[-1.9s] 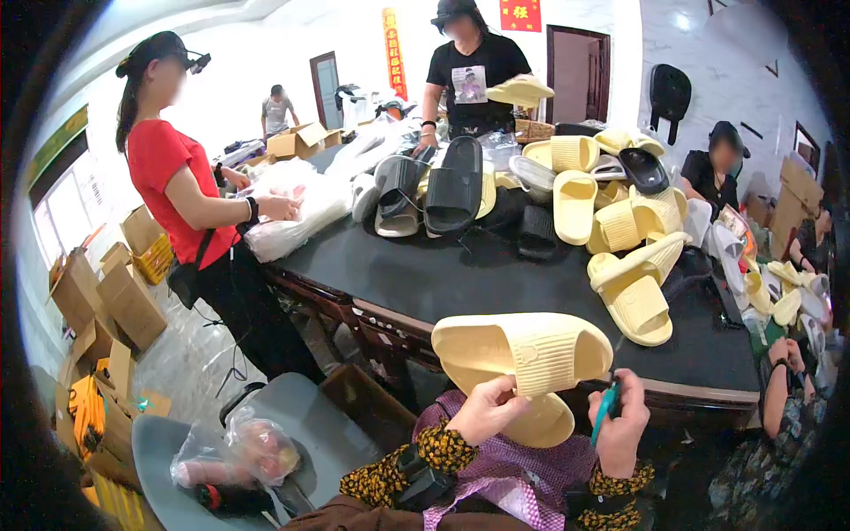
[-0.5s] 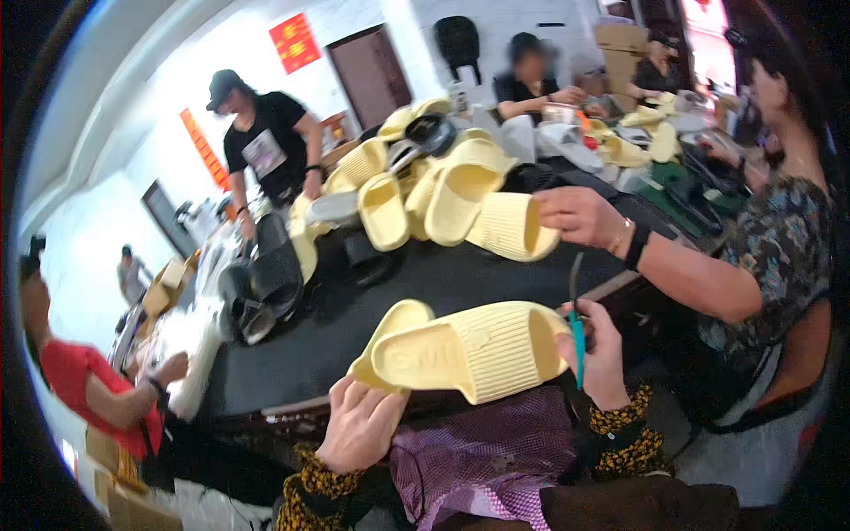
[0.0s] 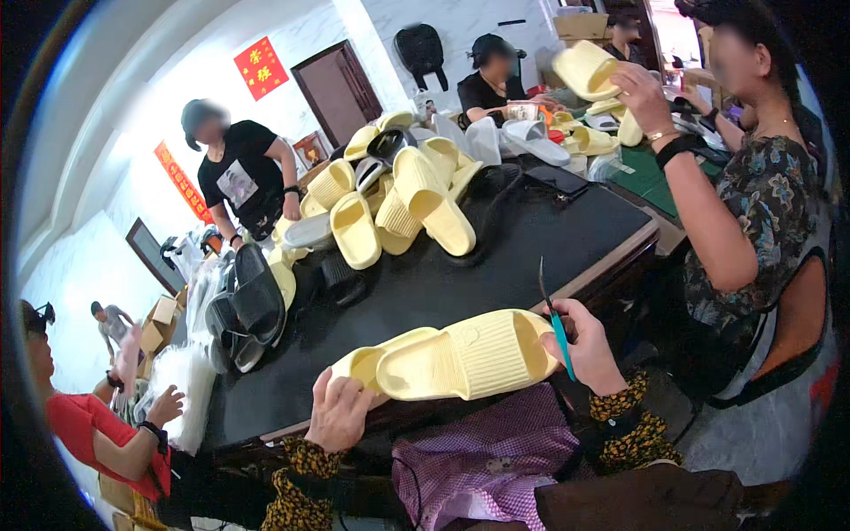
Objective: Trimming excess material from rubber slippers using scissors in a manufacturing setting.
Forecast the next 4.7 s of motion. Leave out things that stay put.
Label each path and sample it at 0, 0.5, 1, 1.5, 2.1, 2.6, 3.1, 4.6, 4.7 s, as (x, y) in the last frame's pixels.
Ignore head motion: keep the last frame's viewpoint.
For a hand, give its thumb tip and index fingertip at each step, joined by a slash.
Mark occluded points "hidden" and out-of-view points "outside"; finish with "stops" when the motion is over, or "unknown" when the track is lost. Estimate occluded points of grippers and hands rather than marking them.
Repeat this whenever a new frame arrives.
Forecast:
teal-handled scissors: (558, 325) (531, 330) (512, 352) (525, 389) (519, 387) (535, 385) (507, 367) (517, 178) (512, 177)
yellow ribbed slipper: (467, 358) (442, 364) (416, 384) (423, 400) (424, 393) (438, 377) (420, 359) (475, 127) (472, 129)
yellow ribbed slipper: (372, 364) (345, 371) (365, 396) (363, 386) (358, 381) (373, 359) (366, 343) (428, 103) (427, 105)
left hand: (366, 403)/(370, 390) (323, 383)/(305, 361) (316, 381)/(321, 367) (318, 381)/(322, 367) (316, 380)/(318, 366) (356, 368)/(339, 352) (355, 359)/(330, 340) (382, 154)/(359, 124) (384, 152)/(361, 123)
right hand: (543, 332)/(550, 308) (517, 338)/(521, 314) (495, 365)/(495, 344) (504, 401)/(508, 377) (497, 396)/(498, 374) (517, 391)/(522, 368) (485, 374)/(491, 351) (510, 169)/(508, 164) (508, 165)/(506, 167)

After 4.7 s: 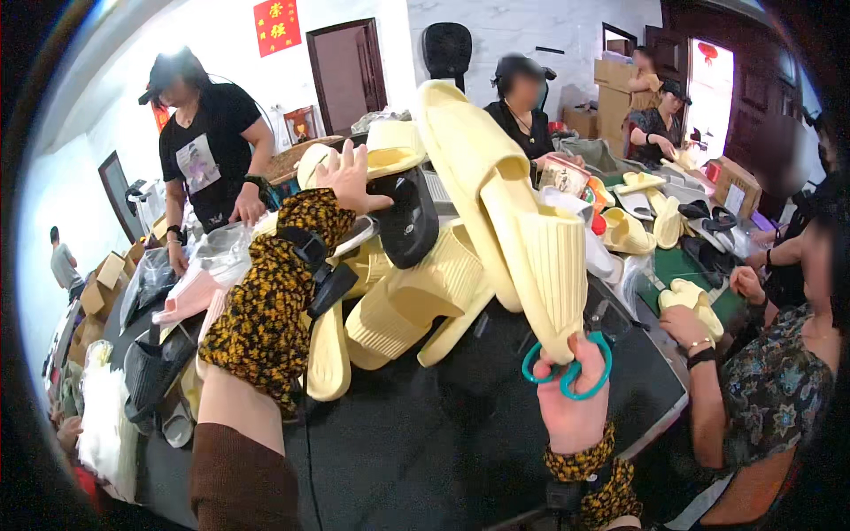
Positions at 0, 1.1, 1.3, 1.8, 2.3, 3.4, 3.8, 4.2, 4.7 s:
teal-handled scissors: (574, 361) (622, 343) (631, 345) (628, 335) (627, 328) (581, 353) (593, 359) (586, 366) (600, 397)
yellow ribbed slipper: (542, 258) (585, 215) (582, 209) (585, 200) (570, 206) (438, 174) (473, 180) stops
yellow ribbed slipper: (467, 162) (484, 111) (463, 109) (480, 104) (456, 121) (427, 113) (449, 168) stops
nested pair of yellow slippers: (376, 150) (385, 196) (418, 206) (477, 209) (493, 229) (514, 227) stops
black slipper: (406, 218) (406, 218) (406, 218) (406, 218) (406, 218) (406, 218) (406, 218) (406, 218) (498, 340)
left hand: (379, 198)/(358, 144) (417, 272)/(426, 263) (464, 303)/(476, 290) (499, 290)/(504, 270) (505, 319)/(509, 296) (417, 164)/(420, 168) (375, 185)/(352, 174) (379, 421)/(362, 360) (477, 420)/(447, 358)
right hand: (575, 340)/(568, 338) (645, 309)/(620, 306) (654, 309)/(626, 304) (653, 302)/(627, 298) (642, 298)/(620, 287) (569, 335)/(581, 303) (584, 352)/(594, 313) (582, 364)/(593, 319) (586, 397)/(608, 328)

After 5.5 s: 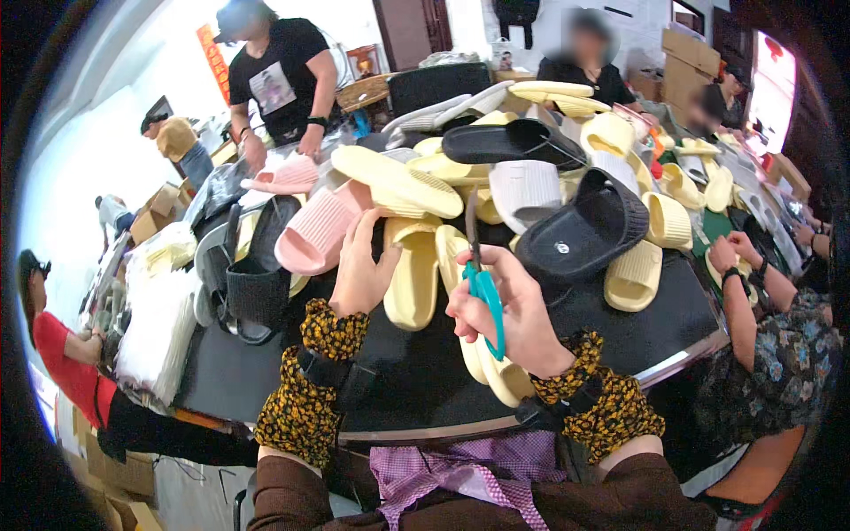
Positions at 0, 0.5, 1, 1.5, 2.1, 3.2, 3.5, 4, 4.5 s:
teal-handled scissors: (483, 285) (489, 291) (574, 289) (573, 303) (509, 363) (481, 299) (456, 241) (449, 257) (444, 265)
nested pair of yellow slippers: (481, 325) (490, 310) (541, 282) stops
yellow ribbed slipper: (396, 182) (396, 182) (406, 177) (423, 199) (424, 218) (413, 226) stops
left hand: (394, 247)/(377, 211) (407, 242)/(388, 207) (420, 197)/(399, 175) (441, 172)/(444, 163) (413, 230)/(411, 211) (429, 285)/(418, 248) (428, 279)/(434, 249) (405, 280)/(412, 261) (415, 279)/(426, 254)
right hand: (461, 298)/(464, 258) (471, 308)/(474, 268) (561, 293)/(563, 260) (567, 300)/(573, 268) (495, 386)/(494, 342) (458, 336)/(458, 299) (437, 259)/(434, 229) (433, 266)/(432, 249) (425, 273)/(426, 253)

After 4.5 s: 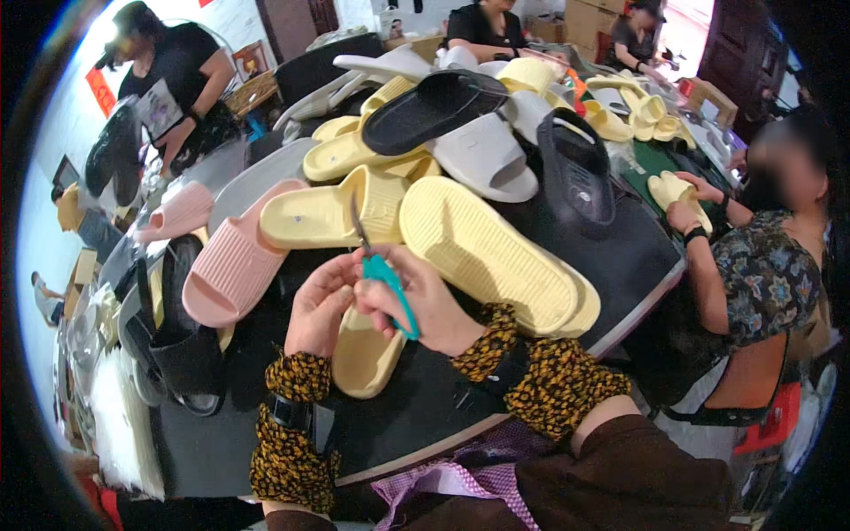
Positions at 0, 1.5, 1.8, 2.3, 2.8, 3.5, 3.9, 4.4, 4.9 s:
teal-handled scissors: (380, 272) (352, 348) (352, 362) (354, 355) (356, 341) (413, 236) (415, 232) (419, 228) (426, 222)
yellow ribbed slipper: (335, 212) (335, 212) (335, 212) (335, 212) (335, 212) (335, 212) (335, 212) (335, 212) (331, 249)
thin strand of rubber trim: (352, 256) (306, 306) (308, 303) (308, 301) (285, 302) hidden hidden hidden hidden
left hand: (349, 293)/(354, 259) (272, 283)/(267, 268) (276, 278)/(272, 267) (284, 279)/(279, 268) (272, 279)/(269, 270) (160, 376)/(152, 366) (216, 484)/(212, 460) (304, 293)/(292, 253) (329, 272)/(319, 266)
right hand: (361, 289)/(355, 261) (350, 368)/(333, 355) (355, 386)/(332, 376) (351, 372)/(333, 370) (354, 359)/(338, 354) (394, 244)/(391, 234) (398, 238)/(392, 229) (402, 231)/(393, 224) (408, 221)/(397, 217)

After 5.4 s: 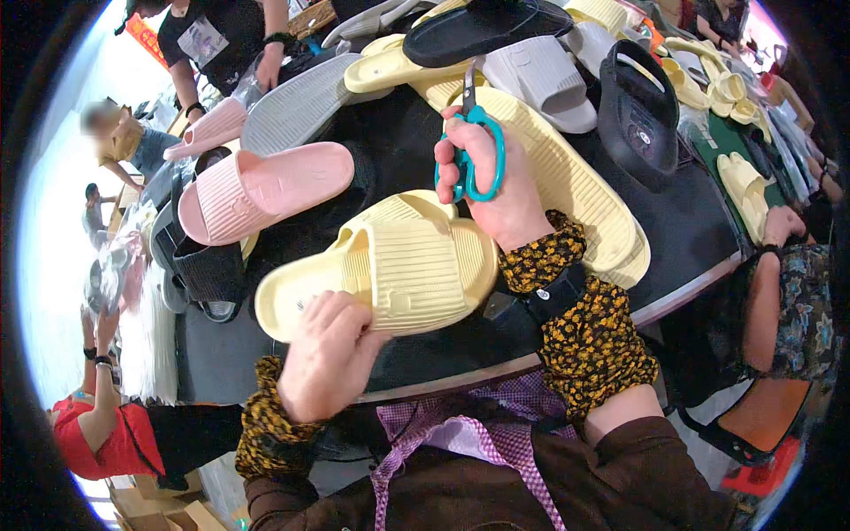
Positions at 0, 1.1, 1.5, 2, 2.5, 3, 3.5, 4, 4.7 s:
teal-handled scissors: (474, 130) (472, 131) (471, 131) (436, 160) (446, 163) (451, 161) (471, 144) (500, 138) (510, 134)
yellow ribbed slipper: (379, 279) (424, 305) (401, 288) (356, 270) (377, 258) (383, 251) (374, 232) (369, 202) (369, 195)
yellow ribbed slipper: (396, 215) (382, 242) (329, 225) (273, 229) (289, 206) (299, 216) (236, 226) (205, 227) (203, 241)
left hand: (381, 337)/(370, 325) (389, 284)/(379, 275) (336, 281)/(333, 277) (293, 276)/(289, 275) (323, 276)/(314, 261) (280, 264)/(263, 249) (246, 287)/(244, 280) (257, 289)/(250, 281) (273, 289)/(257, 277)

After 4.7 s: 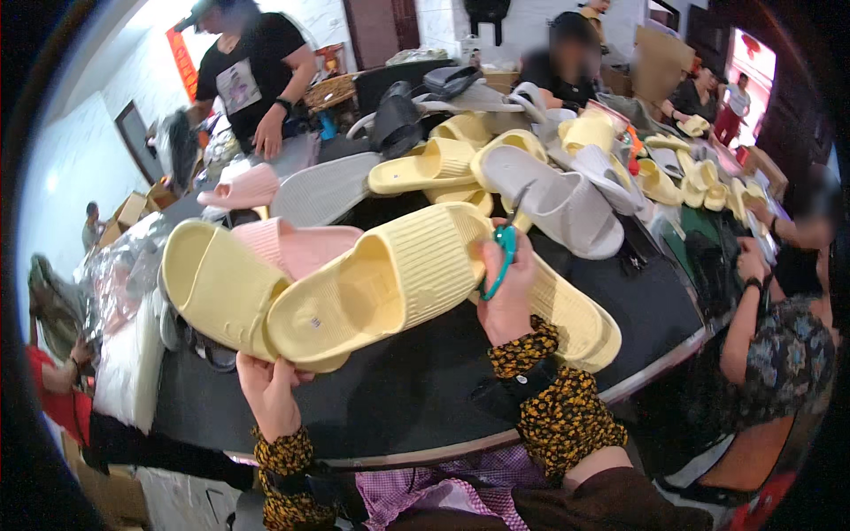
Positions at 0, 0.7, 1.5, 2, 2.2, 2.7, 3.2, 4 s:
teal-handled scissors: (503, 246) (500, 251) (440, 278) (440, 276) (428, 287) (426, 292) (427, 301) hidden
yellow ribbed slipper: (381, 285) (368, 284) (342, 267) (346, 261) (334, 270) (309, 238) (495, 100) (486, 121)
yellow ribbed slipper: (228, 292) (231, 294) (207, 251) (212, 244) (222, 254) (206, 219) (426, 97) (416, 136)
left hand: (281, 352)/(266, 338) (309, 336)/(284, 322) (307, 307)/(256, 272) (326, 318)/(280, 268) (311, 306)/(285, 274) (247, 265)/(264, 248) (440, 113)/(442, 125) (442, 274)/(459, 125)
right hand: (485, 239)/(494, 225) (478, 246)/(484, 232) (423, 269)/(425, 264) (424, 265)/(422, 259) (413, 275)/(415, 266) (413, 279)/(404, 278) (411, 288)/(404, 291) (402, 295)/(398, 297)

